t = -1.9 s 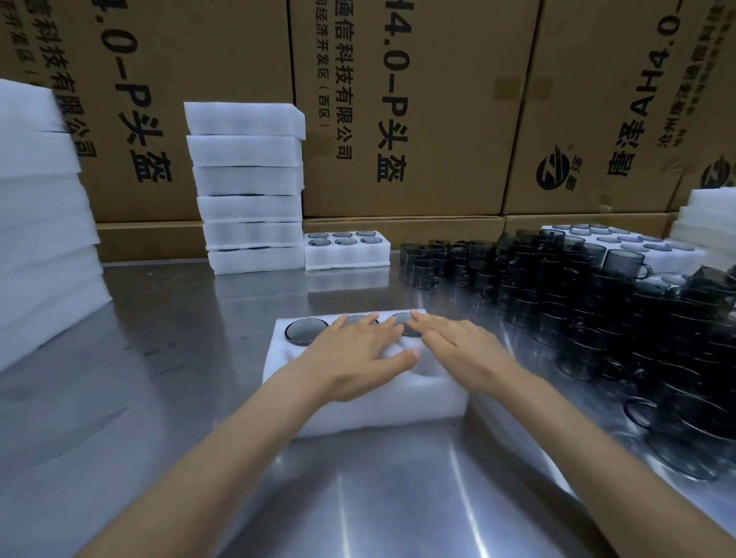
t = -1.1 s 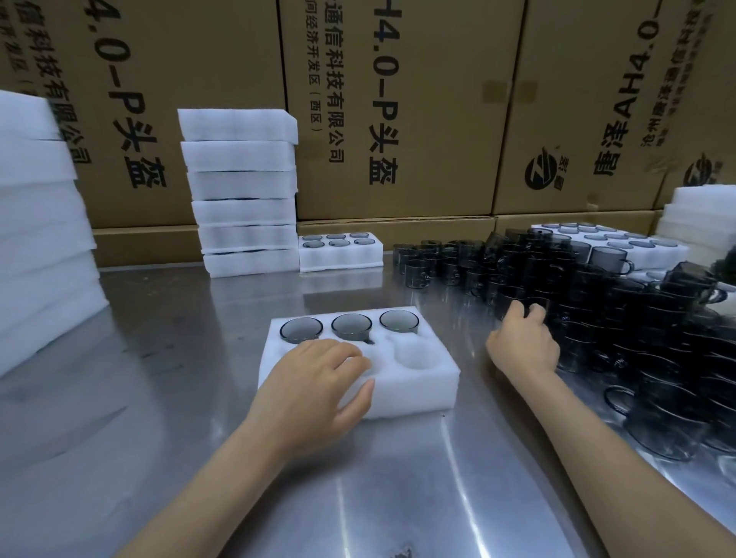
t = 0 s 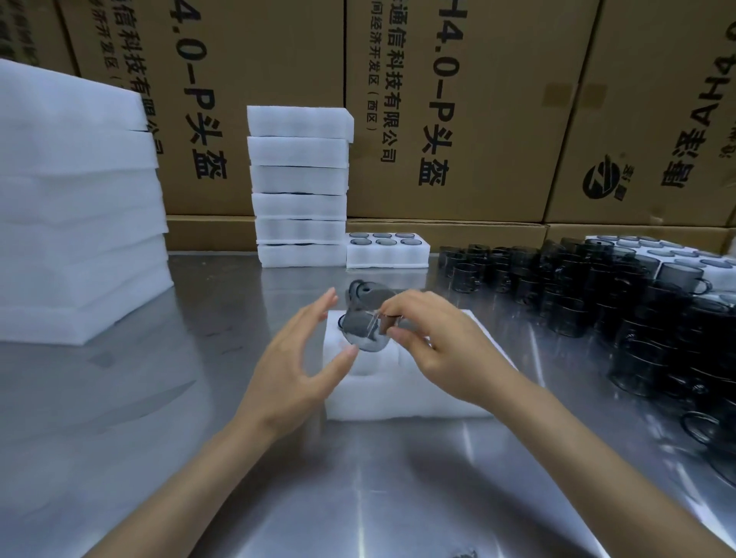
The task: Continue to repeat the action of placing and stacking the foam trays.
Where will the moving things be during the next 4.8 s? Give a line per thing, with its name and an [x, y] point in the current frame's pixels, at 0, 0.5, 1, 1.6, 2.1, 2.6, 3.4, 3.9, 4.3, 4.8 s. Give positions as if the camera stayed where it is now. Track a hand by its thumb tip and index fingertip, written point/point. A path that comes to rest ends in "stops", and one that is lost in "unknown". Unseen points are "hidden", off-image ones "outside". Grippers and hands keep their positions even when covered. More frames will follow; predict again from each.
smoky glass mug: [368, 315] [361, 342] [361, 351] [363, 357] stops
smoky glass mug: hidden hidden hidden hidden [593, 331] [587, 328] [482, 297] [423, 347] [422, 349] [420, 358]
left hand: [357, 348]/[342, 287] [368, 372]/[354, 327] [356, 368]/[352, 305] [360, 392]/[369, 356] [336, 368]/[348, 334] [337, 367]/[350, 337] [335, 364]/[348, 338] [335, 364]/[347, 338] [379, 373]/[381, 319] [421, 412]/[418, 374]
right hand: [390, 329]/[380, 325] [368, 348]/[368, 356] [380, 348]/[371, 301] [369, 373]/[356, 338] [531, 327]/[540, 302] [560, 332]/[572, 313] [453, 308]/[480, 267] [401, 356]/[406, 310] [431, 331]/[435, 285] [421, 366]/[410, 333]

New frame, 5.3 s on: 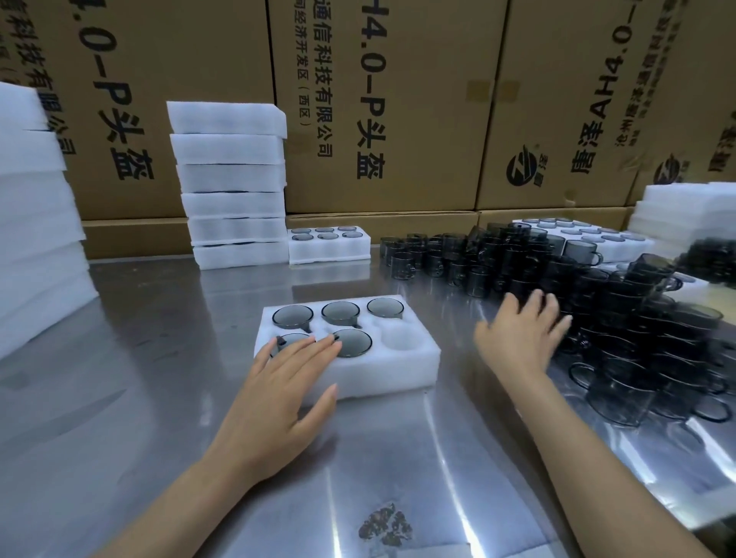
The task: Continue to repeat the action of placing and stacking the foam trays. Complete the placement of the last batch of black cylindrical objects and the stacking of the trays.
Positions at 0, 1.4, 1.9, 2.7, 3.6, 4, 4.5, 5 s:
white foam tray: [345, 349] [345, 349] [345, 349] [348, 349] [333, 262] [338, 206] [329, 220] [328, 220]
smoky glass mug: [292, 344] [292, 344] [292, 344] [292, 344] [299, 257] [309, 197] [300, 213] [302, 213]
smoky glass mug: [350, 343] [350, 343] [350, 343] [350, 343] [336, 254] [337, 199] [325, 209] [327, 212]
smoky glass mug: [543, 328] [398, 325] [400, 336] [400, 336] [369, 250] [364, 201] [350, 206] [353, 212]
left hand: [335, 387]/[342, 347] [332, 387]/[344, 352] [365, 379]/[366, 336] [287, 341]/[258, 309] [294, 278]/[280, 257] [344, 352]/[326, 333] [338, 352]/[318, 325] [340, 352]/[320, 325]
right hand: [487, 324]/[512, 302] [403, 322]/[405, 329] [414, 306]/[395, 278] [409, 319]/[404, 352] [356, 263]/[354, 270] [350, 203]/[352, 213] [338, 206]/[340, 219] [319, 228]/[327, 235]

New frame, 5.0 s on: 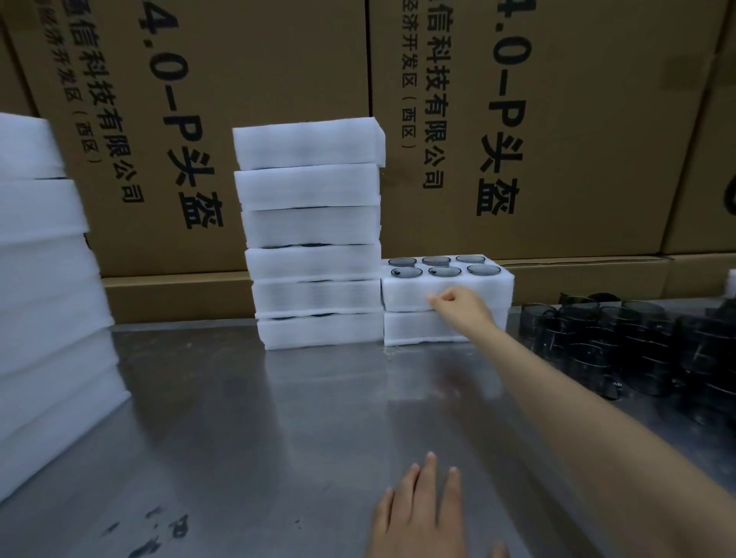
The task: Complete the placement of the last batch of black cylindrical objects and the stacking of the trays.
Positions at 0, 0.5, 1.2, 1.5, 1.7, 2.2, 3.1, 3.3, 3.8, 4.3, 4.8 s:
white foam tray: [28, 147] [28, 147] [28, 147] [28, 147] outside [230, 170] outside outside outside stops
smoky glass mug: hidden hidden hidden hidden hidden hidden [631, 408] [631, 408] [631, 408] [631, 408] [619, 418]
left hand: outside/[456, 511] outside/[473, 532] outside outside outside unknown
right hand: [432, 295]/[446, 309] [424, 369]/[427, 358] outside outside outside outside outside [711, 534]/[675, 529] [618, 415]/[640, 385] [617, 428]/[606, 418] [591, 434]/[579, 425]

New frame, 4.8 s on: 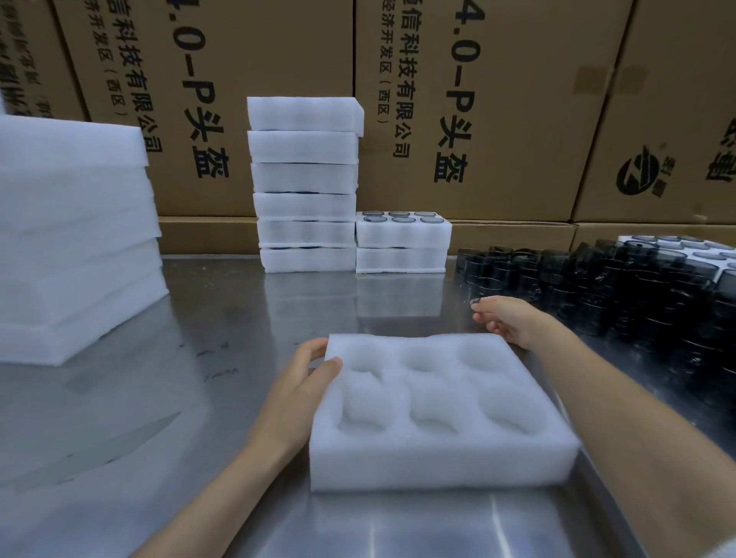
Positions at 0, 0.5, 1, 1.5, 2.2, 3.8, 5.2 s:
smoky glass mug: [488, 296] [457, 260] [357, 337] [360, 344] [362, 356] stops
smoky glass mug: hidden hidden hidden hidden hidden [573, 300] [430, 341]
left hand: [337, 358]/[342, 341] [341, 355]/[341, 344] [332, 352]/[330, 335] [327, 343]/[331, 321] [342, 392]/[370, 361] [325, 348]/[345, 329] [329, 354]/[356, 342]
right hand: [474, 309]/[472, 308] [459, 273]/[456, 282] [372, 350]/[375, 373] [395, 309]/[388, 323] [400, 364]/[360, 344] [583, 283]/[589, 279] [456, 337]/[462, 364]

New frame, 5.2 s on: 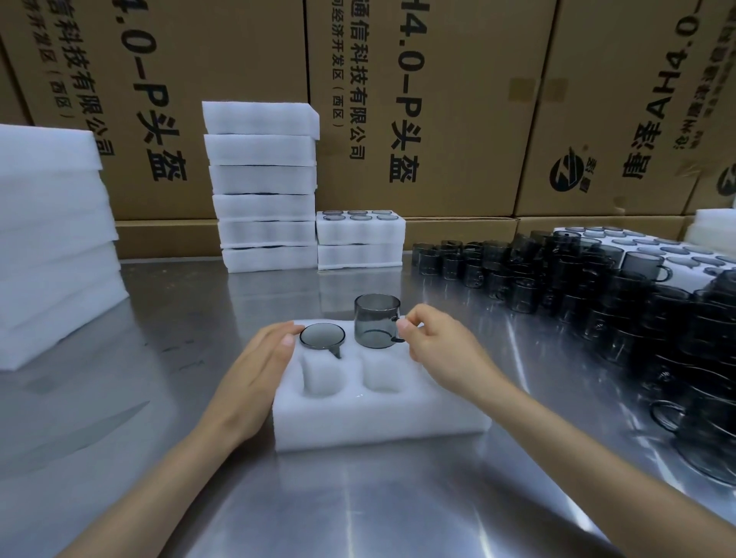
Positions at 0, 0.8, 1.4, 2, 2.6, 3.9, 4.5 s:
smoky glass mug: hidden hidden [530, 297] [530, 297] [524, 298] [429, 320] [430, 332]
left hand: [287, 335]/[312, 324] [292, 326]/[312, 322] [381, 370]/[381, 326] [341, 354]/[362, 349] [340, 354]/[360, 361] [342, 356]/[361, 359] [437, 349]/[426, 303]
right hand: [400, 315]/[405, 338] [404, 303]/[405, 321] [392, 338]/[373, 323] [514, 310]/[521, 290] [512, 303]/[525, 282] [418, 327]/[427, 331] [458, 321]/[432, 294]

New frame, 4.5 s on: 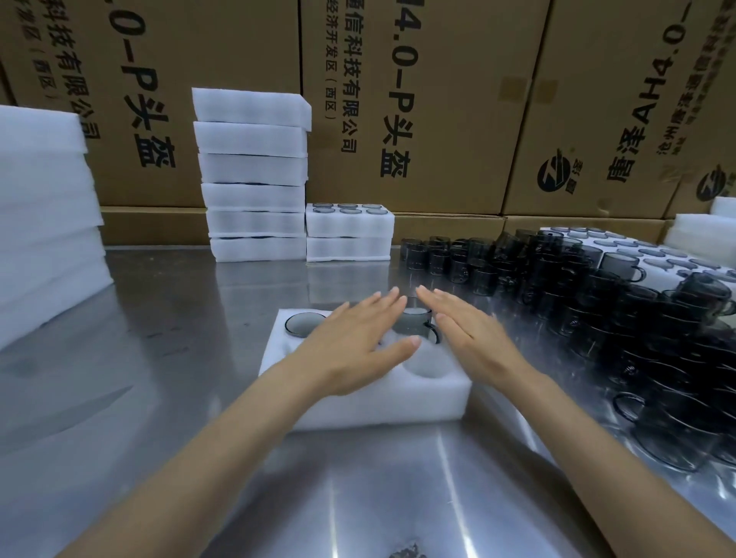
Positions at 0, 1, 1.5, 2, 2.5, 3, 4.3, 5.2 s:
smoky glass mug: hidden [604, 295] [604, 295] [576, 285] [348, 286] [294, 347] [297, 366] [300, 364]
left hand: [415, 340]/[408, 296] [343, 355]/[351, 357] [344, 357]/[354, 355] [340, 356]/[351, 355] [277, 361]/[281, 317] [288, 386]/[287, 315] [286, 420]/[298, 357] [289, 414]/[301, 355]
right hand: [438, 313]/[415, 287] [537, 324]/[555, 319] [577, 315]/[603, 308] [558, 280]/[559, 277] [353, 308]/[343, 293] [275, 354]/[279, 352] [289, 383]/[292, 345] [584, 316]/[633, 310]

